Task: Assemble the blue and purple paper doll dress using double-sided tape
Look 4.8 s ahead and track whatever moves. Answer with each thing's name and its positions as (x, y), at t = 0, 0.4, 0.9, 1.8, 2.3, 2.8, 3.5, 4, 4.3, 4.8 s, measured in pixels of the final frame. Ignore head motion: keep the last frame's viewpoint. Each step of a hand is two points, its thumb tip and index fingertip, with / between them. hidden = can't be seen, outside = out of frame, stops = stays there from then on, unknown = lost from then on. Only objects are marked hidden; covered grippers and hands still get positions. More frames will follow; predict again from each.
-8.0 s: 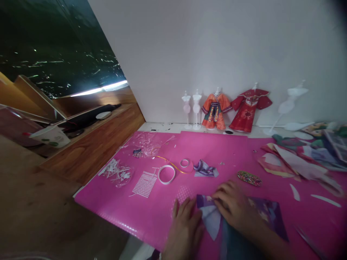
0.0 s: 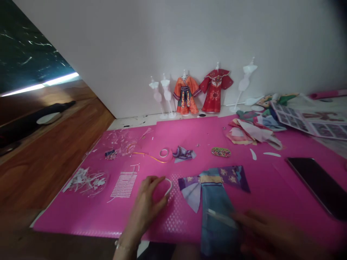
red-handled scissors: (237, 226) (231, 224) (227, 224) (280, 194) (276, 196) (271, 199) stops
blue and purple paper doll dress: (215, 200) (215, 200) (215, 200) (215, 200) (215, 200) (215, 200) (215, 200) (215, 200) (211, 189) (208, 198)
small white piece of tape: (211, 212) (205, 216) (205, 220) (186, 199) (195, 207) (201, 212) (203, 212) (208, 210) (206, 205) (189, 193)
left hand: (166, 193)/(166, 179) (176, 195)/(178, 196) (200, 218)/(199, 222) (183, 202)/(183, 205) (192, 207)/(192, 212) (198, 213)/(199, 217) (197, 210)/(199, 212) (178, 184)/(180, 188) (180, 186)/(181, 189) (184, 191)/(179, 188)
right hand: (246, 240)/(231, 219) (244, 228)/(226, 222) (241, 226)/(227, 224) (280, 207)/(277, 191) unknown

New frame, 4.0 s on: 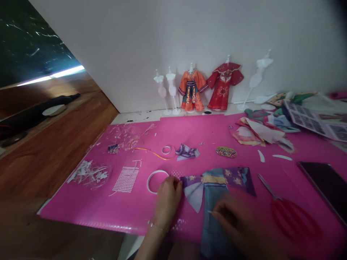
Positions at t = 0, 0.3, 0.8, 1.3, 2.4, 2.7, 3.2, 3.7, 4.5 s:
blue and purple paper doll dress: (217, 194) (217, 193) (217, 203) stops
small white piece of tape: (210, 212) (208, 206) (191, 192) (188, 192) stops
left hand: (180, 183)/(182, 187) (182, 185)/(183, 187) (186, 190)/(180, 187) stops
right hand: (214, 212)/(217, 221) (212, 206)/(214, 214) (195, 190)/(196, 196) (192, 190)/(193, 195) (192, 189)/(191, 195) (192, 189)/(191, 195) (192, 189)/(191, 195) (192, 189)/(190, 195) (196, 187)/(195, 187)

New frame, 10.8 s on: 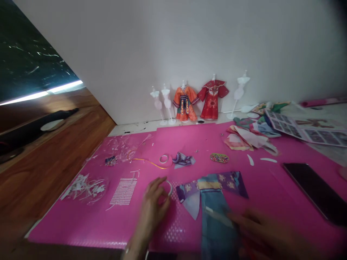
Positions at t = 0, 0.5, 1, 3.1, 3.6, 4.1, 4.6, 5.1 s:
large white double-sided tape roll: (163, 190) (189, 188) (189, 188) (189, 188) (189, 188) (189, 188) (189, 188) (187, 186)
red-handled scissors: (236, 227) (231, 226) (232, 229) (263, 197) stops
small white piece of tape: (209, 209) (204, 217) (207, 220) (206, 215) (221, 222) (220, 220) hidden hidden
left hand: (165, 196)/(167, 201) (174, 192)/(175, 192) (196, 205)/(197, 211) (203, 216)/(204, 222) (216, 223)/(217, 227) (215, 222)/(217, 225) (195, 203)/(197, 204) (188, 195)/(190, 198)
right hand: (251, 242)/(228, 220) (251, 237)/(225, 223) (248, 239)/(226, 226) (267, 208)/(259, 202) (230, 225)/(228, 223) (223, 219)/(227, 227) (230, 221)/(235, 231) (222, 224)/(217, 222)

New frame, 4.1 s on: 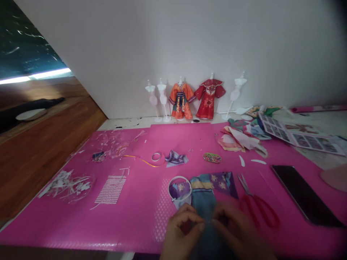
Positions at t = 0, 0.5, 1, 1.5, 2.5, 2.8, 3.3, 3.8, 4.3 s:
large white double-sided tape roll: (180, 188) (180, 188) (178, 186) (146, 182) (145, 185) stops
blue and purple paper doll dress: (205, 202) (205, 202) (205, 202) (205, 202) (206, 211) stops
small white piece of tape: (209, 221) hidden hidden hidden (170, 183) (171, 180) (171, 180) (184, 193) (183, 195)
left hand: (204, 223)/(205, 227) (185, 204)/(187, 205) (178, 195)/(180, 198) (149, 190)/(151, 189) (163, 201)/(168, 203) (168, 200)/(169, 201) (176, 199)/(173, 203) (176, 195)/(179, 204) (174, 196)/(178, 204)
right hand: (212, 220)/(215, 228) (219, 222)/(223, 232) (210, 225)/(205, 223) (210, 223)/(206, 221) (179, 190)/(172, 186) (180, 190)/(174, 183) (179, 190)/(173, 183) (187, 194)/(188, 197) (187, 194)/(187, 198)

